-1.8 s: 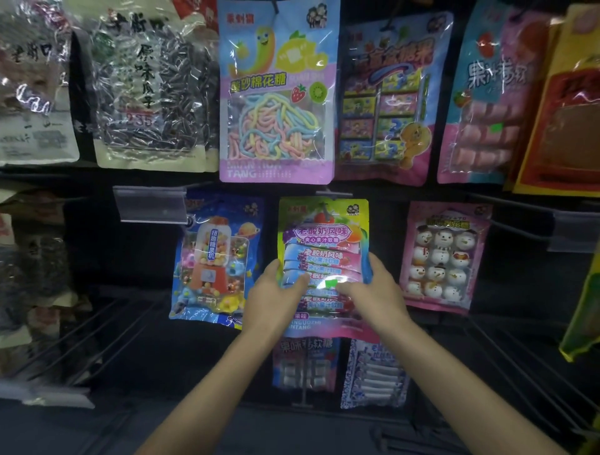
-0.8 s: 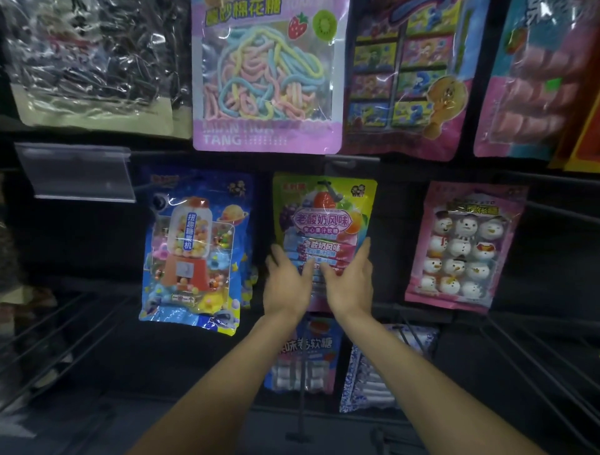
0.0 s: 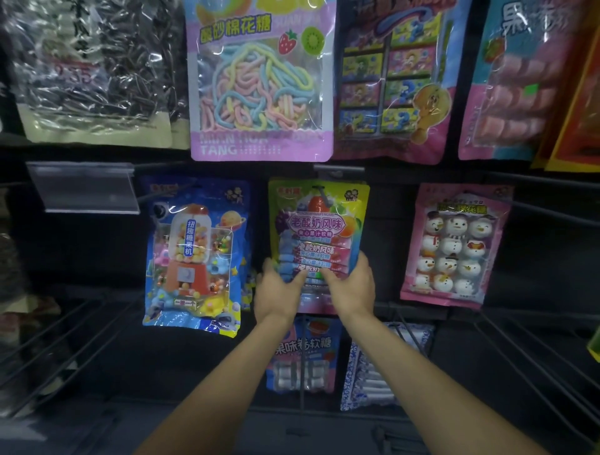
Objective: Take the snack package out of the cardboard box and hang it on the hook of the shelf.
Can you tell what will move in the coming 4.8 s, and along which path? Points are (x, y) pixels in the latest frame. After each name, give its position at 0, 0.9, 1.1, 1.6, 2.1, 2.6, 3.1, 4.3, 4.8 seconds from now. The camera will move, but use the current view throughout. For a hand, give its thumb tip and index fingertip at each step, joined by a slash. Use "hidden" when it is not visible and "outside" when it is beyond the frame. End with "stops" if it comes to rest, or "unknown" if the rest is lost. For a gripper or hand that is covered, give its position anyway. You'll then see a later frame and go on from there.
left hand: (307, 268)/(276, 261) (319, 324)/(287, 302) (317, 348)/(296, 301) outside outside outside outside outside outside
right hand: (322, 267)/(349, 251) (334, 301)/(375, 253) (337, 338)/(373, 275) outside outside outside outside outside outside

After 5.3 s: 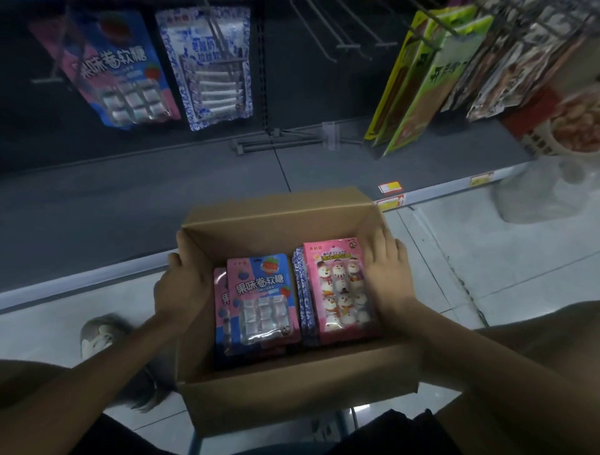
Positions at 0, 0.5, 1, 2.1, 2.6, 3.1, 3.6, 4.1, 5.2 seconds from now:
open cardboard box: (292, 310) (290, 310) (300, 307) (276, 257) (276, 257) (276, 257) (276, 257) hidden hidden
pink snowman marshmallow pack: (341, 288) (339, 287) (338, 283) (288, 170) (268, 152) (244, 107) outside outside outside
left hand: (206, 268)/(176, 234) (215, 266)/(179, 234) (211, 268)/(191, 231) (261, 169)/(257, 166) (250, 140)/(240, 123) (224, 65)/(191, 29) outside outside unknown
right hand: (364, 278)/(369, 239) (333, 319)/(318, 309) (344, 277)/(330, 269) (317, 235)/(307, 249) (286, 190)/(308, 144) (276, 129)/(276, 110) outside outside outside

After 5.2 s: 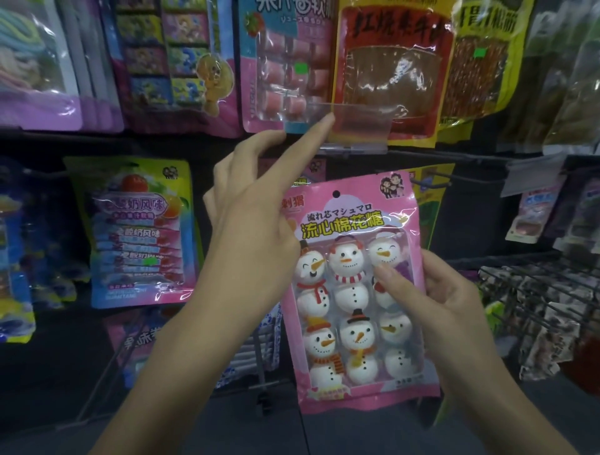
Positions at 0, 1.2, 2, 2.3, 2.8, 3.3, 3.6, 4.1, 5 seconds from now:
pink snowman marshmallow pack: (356, 293) (331, 281) (324, 273) (310, 256) (292, 230) (287, 216) (287, 215) (290, 213) (288, 220)
left hand: (255, 228)/(317, 121) (240, 221)/(286, 172) (292, 303)/(251, 242) (280, 283)/(248, 232) (267, 245)/(244, 211) (267, 232)/(244, 204) (269, 221)/(241, 204) (261, 212)/(256, 207) (271, 216)/(243, 206)
right hand: (383, 272)/(377, 254) (361, 257)/(357, 255) (340, 283)/(378, 247) (318, 260)/(349, 228) (285, 236)/(320, 208) (284, 223)/(307, 202) (278, 217)/(308, 196) (279, 207)/(316, 192) (284, 220)/(321, 195)

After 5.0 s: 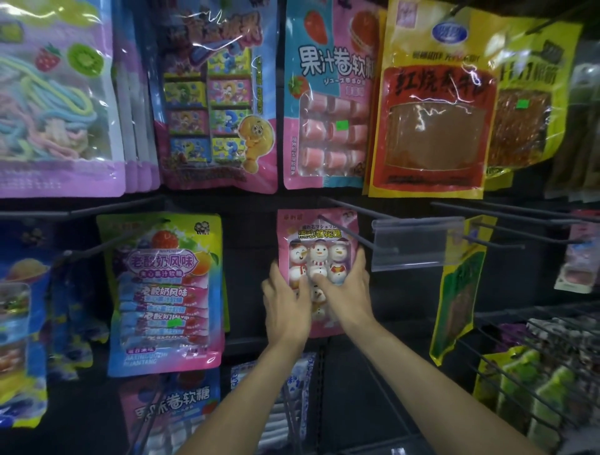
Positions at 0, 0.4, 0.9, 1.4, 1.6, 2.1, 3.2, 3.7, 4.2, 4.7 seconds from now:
left hand: (303, 270)/(272, 258) (307, 300)/(268, 280) (351, 442)/(329, 369) outside outside outside outside outside outside outside
right hand: (317, 274)/(354, 246) (322, 310)/(352, 263) (385, 453)/(395, 348) outside outside outside unknown

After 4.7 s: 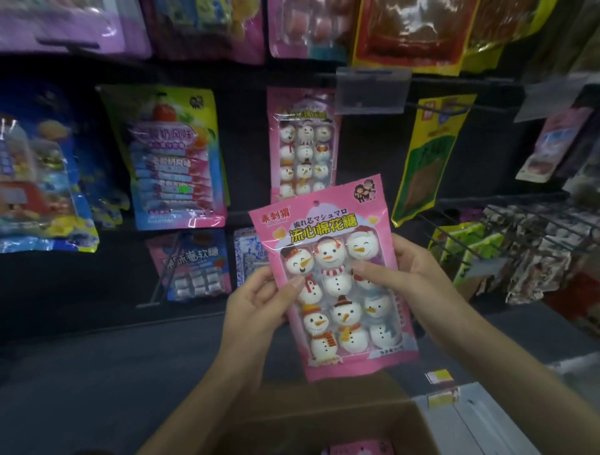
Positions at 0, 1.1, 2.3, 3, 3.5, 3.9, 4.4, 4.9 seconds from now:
pink snowman marshmallow pack: (335, 279) (398, 235) (367, 205) (361, 197) (351, 186) (322, 166) (307, 150) (305, 148)
left hand: (299, 284)/(298, 270) (324, 115)/(343, 54) (360, 47)/(340, 83) (325, 157)/(303, 93) (316, 213)/(292, 171) (304, 173)/(279, 146) (295, 146)/(273, 128) (294, 146)/(262, 129)
right hand: (357, 269)/(352, 244) (414, 197)/(406, 194) (386, 156)/(380, 167) (382, 166)/(384, 164) (370, 186)/(387, 174) (333, 172)/(346, 168) (312, 150)/(325, 158) (312, 153)/(335, 136)

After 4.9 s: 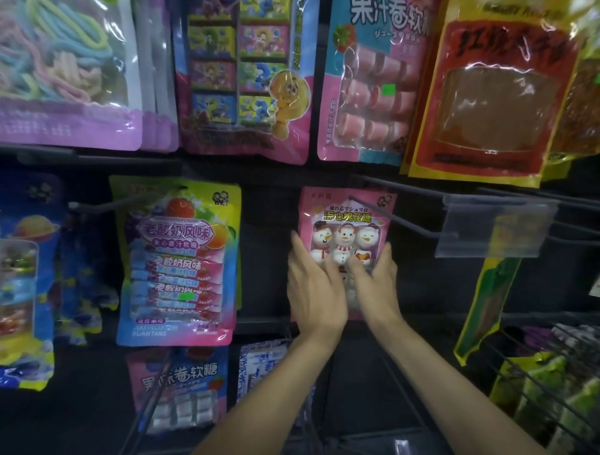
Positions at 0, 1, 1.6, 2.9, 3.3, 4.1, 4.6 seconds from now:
pink snowman marshmallow pack: (343, 253) (341, 255) (342, 256) (349, 264) (349, 264) hidden hidden
left hand: (330, 250)/(291, 228) (320, 257)/(292, 240) (327, 267)/(293, 248) (327, 376)/(307, 315) outside outside outside
right hand: (349, 258)/(375, 237) (342, 262)/(372, 237) (345, 278)/(365, 254) (376, 373)/(412, 297) outside unknown

